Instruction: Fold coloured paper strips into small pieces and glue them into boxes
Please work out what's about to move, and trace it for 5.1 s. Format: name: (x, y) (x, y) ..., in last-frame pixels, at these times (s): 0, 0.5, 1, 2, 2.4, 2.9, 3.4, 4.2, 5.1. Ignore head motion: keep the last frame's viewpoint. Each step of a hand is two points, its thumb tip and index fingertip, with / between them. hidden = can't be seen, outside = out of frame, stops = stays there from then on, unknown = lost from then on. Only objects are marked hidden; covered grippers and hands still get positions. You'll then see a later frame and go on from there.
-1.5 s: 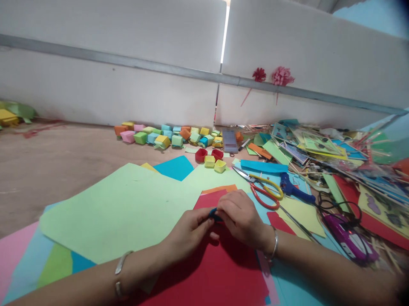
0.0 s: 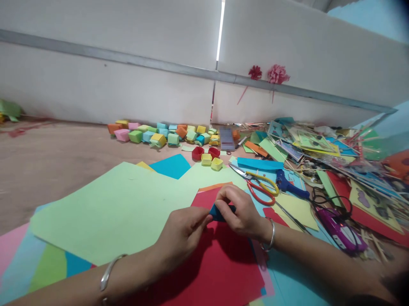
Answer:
blue paper strip: (219, 212) (225, 197) (219, 185) (223, 193) (221, 198) (224, 206) (219, 216) (222, 214) (219, 215)
left hand: (210, 216)/(207, 232) (206, 202)/(205, 203) (204, 189)/(199, 191) (209, 196)/(205, 196) (205, 196)/(203, 200) (208, 201)/(206, 208) (206, 210)/(205, 216) (207, 219)/(209, 227) (197, 230)/(209, 231)
right hand: (219, 199)/(222, 208) (236, 177)/(226, 179) (236, 201)/(239, 189) (240, 187)/(250, 198) (237, 193)/(233, 175) (237, 196)/(237, 200) (232, 208)/(236, 210) stops

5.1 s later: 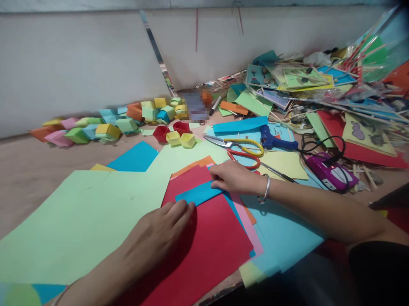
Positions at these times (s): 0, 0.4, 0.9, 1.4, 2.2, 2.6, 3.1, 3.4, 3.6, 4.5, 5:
blue paper strip: (199, 195) (201, 193) (210, 188) (190, 184) (200, 190) (196, 186) (194, 197) (195, 187) (186, 178) (203, 183) (202, 200)
left hand: (176, 218)/(192, 213) (196, 212)/(208, 197) (211, 207)/(220, 190) (181, 189)/(182, 179) (173, 196)/(186, 197) (172, 191)/(180, 192) (176, 203)/(179, 213) (123, 199)/(125, 212) (129, 178)/(138, 186) (192, 171)/(187, 162) (198, 180)/(198, 180)
right hand: (212, 185)/(218, 184) (213, 184)/(216, 183) (213, 179)/(218, 183) (207, 168)/(209, 173) (226, 178)/(225, 185) (210, 181)/(207, 173) (203, 191)/(204, 195) (208, 180)/(210, 186) (206, 172)/(203, 178) (207, 166)/(208, 168) (203, 171)/(206, 176)

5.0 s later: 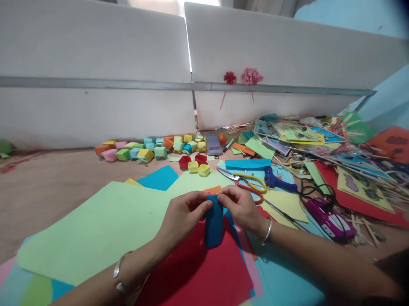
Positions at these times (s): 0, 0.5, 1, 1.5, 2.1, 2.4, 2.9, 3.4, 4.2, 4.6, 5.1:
blue paper strip: (214, 221) (212, 222) (213, 228) (226, 234) (218, 241) (200, 213) (186, 190) (205, 194) (207, 192) (216, 197) (211, 186)
left hand: (214, 202)/(213, 203) (209, 199)/(206, 208) (208, 203)/(203, 215) (214, 199)/(206, 214) (219, 203)/(208, 212) (203, 186)/(192, 193) (183, 174)/(169, 181) (200, 189)/(196, 188) (207, 208)/(199, 208) (217, 218)/(208, 219) (211, 200)/(202, 202)
right hand: (218, 196)/(218, 201) (212, 204)/(216, 204) (215, 202)/(217, 207) (217, 193)/(223, 203) (207, 211)/(219, 220) (209, 215)/(219, 224) (209, 210)/(208, 202) (220, 190)/(233, 199) (221, 186)/(221, 187) (214, 205)/(221, 198) (226, 178)/(226, 170)

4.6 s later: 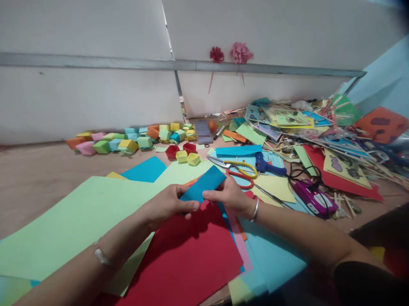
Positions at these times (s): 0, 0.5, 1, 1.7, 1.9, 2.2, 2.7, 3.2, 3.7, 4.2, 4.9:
blue paper strip: (204, 185) (198, 174) (202, 189) (206, 201) (207, 203) (210, 201) (209, 210) (207, 212) (217, 210) (218, 215) (224, 224)
thin craft knife: (273, 196) (272, 196) (271, 196) (279, 213) (274, 215) (265, 217) (252, 216) (247, 221) (238, 222) (234, 222) (244, 227)
left hand: (205, 206)/(197, 207) (199, 188)/(190, 191) (196, 197)/(194, 196) (189, 207)/(196, 190) (185, 203)/(194, 192) (187, 205)/(189, 208) (188, 212)/(192, 215) (184, 216)/(188, 218) (210, 216)/(222, 221) (214, 220)/(226, 211) (216, 223)/(231, 217)
right hand: (201, 193)/(209, 186) (214, 165)/(214, 157) (283, 201)/(280, 203) (294, 223)/(284, 215) (287, 223)/(276, 216) (279, 225)/(268, 218) (274, 224)/(261, 222) (263, 222)/(257, 223) (253, 220)/(244, 219) (252, 227)/(240, 222) (258, 232)/(246, 227)

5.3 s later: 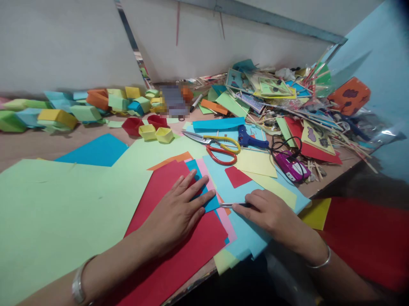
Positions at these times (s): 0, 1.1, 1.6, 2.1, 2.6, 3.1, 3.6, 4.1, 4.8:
thin craft knife: (231, 205) (231, 207) (233, 203) (233, 207) (234, 206) (233, 208) (228, 214) (231, 209) (233, 209)
left hand: (204, 207)/(216, 193) (205, 207)/(214, 193) (199, 206)/(208, 205) (186, 206)/(212, 200) (199, 217)/(210, 204) (201, 216)/(212, 202) (201, 216)/(212, 203) (190, 221)/(206, 205) (205, 220)/(211, 201)
right hand: (246, 209)/(233, 205) (246, 215)/(234, 209) (246, 207)/(234, 202) (249, 212)/(235, 207) (251, 210)/(237, 205) (250, 214)/(235, 208) (242, 219)/(230, 215) (248, 211)/(235, 208) (250, 213)/(237, 209)

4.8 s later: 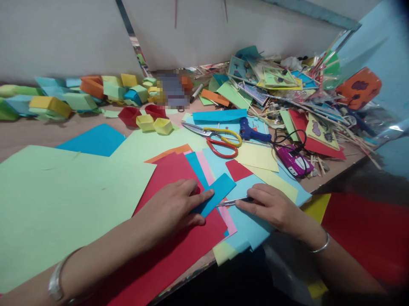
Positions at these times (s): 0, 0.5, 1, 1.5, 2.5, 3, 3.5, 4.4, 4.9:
blue paper strip: (213, 195) (214, 195) (209, 199) (208, 199) (207, 200) (206, 201) (205, 197) (153, 162) (156, 223)
blue paper strip: hidden hidden hidden hidden hidden hidden (212, 204) (195, 183) (162, 135)
thin craft knife: (233, 202) (235, 201) (224, 206) (218, 212) (216, 219) (217, 222) (260, 167) hidden hidden
left hand: (205, 213)/(212, 194) (204, 214)/(212, 193) (190, 218)/(206, 197) (194, 218)/(206, 196) (191, 217)/(205, 196) (186, 213)/(204, 196) (183, 214)/(200, 197) (150, 172)/(153, 174) (157, 148)/(159, 137)
right hand: (251, 207)/(237, 203) (254, 205)/(240, 201) (234, 210)/(223, 208) (230, 217)/(221, 213) (233, 224)/(220, 221) (237, 230)/(226, 225) (273, 180)/(263, 164) (208, 177)/(207, 175) (168, 132)/(169, 131)

